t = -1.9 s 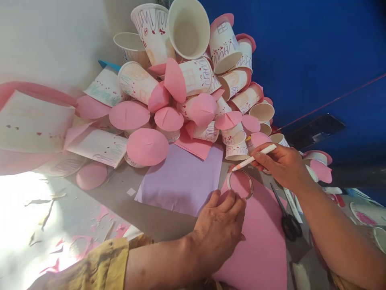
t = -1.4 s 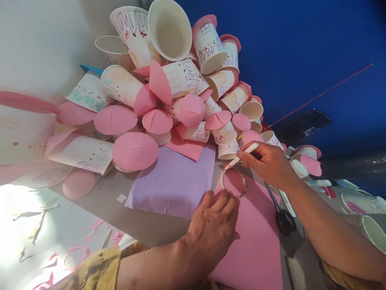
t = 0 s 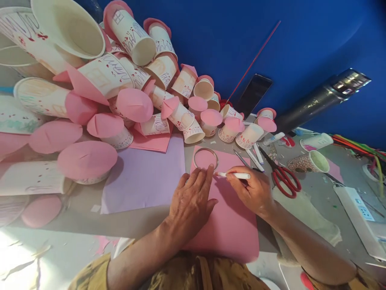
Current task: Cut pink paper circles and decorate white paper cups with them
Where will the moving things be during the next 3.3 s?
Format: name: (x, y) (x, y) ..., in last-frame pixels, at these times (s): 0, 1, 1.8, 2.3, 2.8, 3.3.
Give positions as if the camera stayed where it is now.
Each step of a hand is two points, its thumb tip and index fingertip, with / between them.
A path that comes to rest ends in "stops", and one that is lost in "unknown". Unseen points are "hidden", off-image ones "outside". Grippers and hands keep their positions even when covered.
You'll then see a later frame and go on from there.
white pen: (234, 176) (185, 153) (244, 183) (212, 203) (228, 189) (266, 176)
left hand: (212, 197)/(212, 168) (210, 201)/(211, 202) (197, 179)/(205, 163) (199, 170)/(209, 149) (196, 173)/(204, 155) (197, 169)/(205, 166)
right hand: (229, 173)/(227, 175) (185, 159)/(192, 164) (238, 183)/(235, 183) (212, 200)/(205, 195) (227, 191)/(223, 190) (268, 177)/(262, 175)

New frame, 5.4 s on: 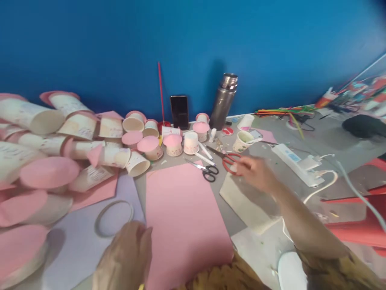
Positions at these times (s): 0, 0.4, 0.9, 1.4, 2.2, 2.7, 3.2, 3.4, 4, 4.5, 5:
pink paper sheet: (184, 219) (184, 219) (176, 227) (200, 215) (113, 220) (116, 216) (119, 212) (129, 202) (137, 175) (140, 172) (143, 184)
black-handled scissors: (204, 168) (204, 168) (204, 168) (203, 169) (201, 171) (198, 146) (186, 155) (186, 156) (195, 147) (194, 156) (194, 163)
right hand: (240, 163)/(240, 170) (208, 206)/(211, 200) (194, 211)/(196, 189) (230, 202)/(225, 177) (209, 174)/(209, 176) (191, 160)/(188, 147) (175, 172)/(180, 165) (175, 169)/(182, 164) (179, 159)/(182, 157) (179, 175)/(187, 169) (178, 183)/(185, 175)

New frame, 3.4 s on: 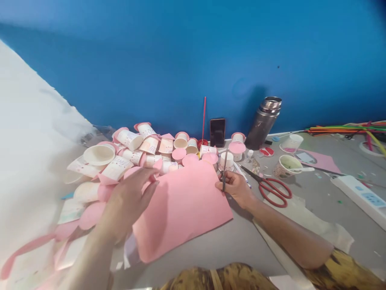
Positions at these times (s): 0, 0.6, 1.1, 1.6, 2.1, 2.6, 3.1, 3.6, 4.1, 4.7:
pink paper sheet: (181, 208) (187, 188) (188, 185) (191, 196) (188, 193) (190, 190) (189, 190) (190, 190) (189, 192) (188, 193)
black-handled scissors: (224, 175) (234, 170) (232, 177) (232, 184) (224, 181) stops
left hand: (162, 187)/(164, 178) (216, 236)/(214, 214) (190, 253)/(193, 253) (210, 167)/(210, 163) (194, 158)/(186, 162) (195, 158)/(189, 161) stops
right hand: (214, 186)/(219, 181) (220, 181)/(221, 177) (218, 193)/(225, 189) (217, 201)/(223, 194) (225, 188)/(223, 194) (222, 191)/(222, 197) (222, 190)/(223, 197) (221, 189)/(222, 198) (220, 190)/(225, 198) (221, 194)/(233, 199)

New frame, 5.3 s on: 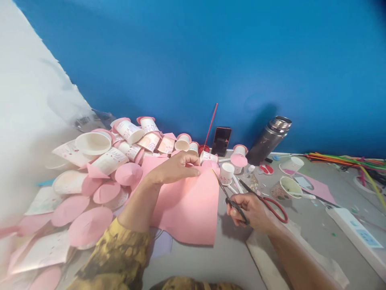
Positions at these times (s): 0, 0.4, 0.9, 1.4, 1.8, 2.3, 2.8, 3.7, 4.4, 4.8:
pink paper sheet: (186, 205) (185, 206) (185, 207) (185, 207) (185, 208) (185, 208) (185, 208) (185, 209) (185, 212) (184, 216)
black-handled scissors: (230, 201) (230, 200) (230, 201) (230, 201) (230, 200) (230, 201) (230, 201) (240, 203) (239, 194) (238, 190)
left hand: (200, 174)/(194, 174) (201, 175)/(193, 175) (201, 176)/(196, 177) (201, 177)/(197, 178) (201, 176)/(195, 178) (201, 178)/(196, 178) (201, 178)/(196, 179) (204, 183)/(197, 182) (207, 184)/(200, 185) (207, 189)/(201, 189)
right hand: (226, 212)/(233, 218) (226, 211)/(234, 219) (227, 212)/(234, 220) (227, 212)/(236, 220) (228, 212)/(236, 221) (229, 213)/(236, 222) (229, 211)/(236, 222) (237, 215)/(250, 222) (236, 214)/(237, 211) (224, 208)/(225, 198)

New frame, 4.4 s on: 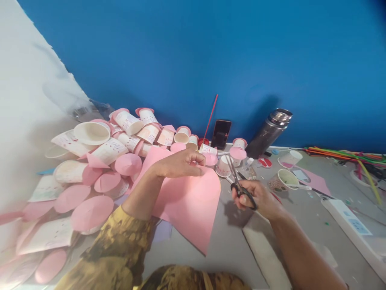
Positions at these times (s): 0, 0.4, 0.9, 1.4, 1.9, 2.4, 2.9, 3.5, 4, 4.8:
pink paper sheet: (184, 200) (183, 203) (189, 195) (192, 200) (206, 200) (193, 186) (187, 179) (184, 172) (186, 172) (187, 170)
black-handled scissors: (237, 184) (236, 180) (239, 178) (245, 179) (255, 177) (255, 182) (221, 193) (220, 222) (214, 230) (214, 226)
left hand: (205, 174)/(198, 175) (206, 179)/(199, 178) (202, 231)/(197, 231) (171, 224)/(175, 224) (205, 248)/(223, 263) (172, 222)/(170, 209) (172, 219)/(183, 199) (194, 194)/(193, 188) (199, 199)/(198, 191) (199, 197)/(200, 191)
right hand: (233, 202)/(234, 200) (222, 197)/(223, 188) (227, 190)/(230, 184) (231, 189)/(233, 182) (240, 187)/(242, 180) (239, 193)/(242, 184) (205, 206)/(209, 200) (219, 218)/(213, 234) (212, 230)/(202, 245) (210, 227)/(207, 246)

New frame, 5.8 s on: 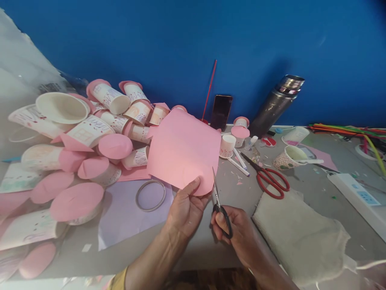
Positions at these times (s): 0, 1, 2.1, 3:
left hand: (199, 178)/(200, 173) (193, 180)/(192, 172) (189, 183)/(187, 173) (189, 184)/(187, 174)
right hand: (214, 211)/(213, 231) (213, 217)/(215, 235) (211, 216)/(215, 231) (213, 213)/(220, 226)

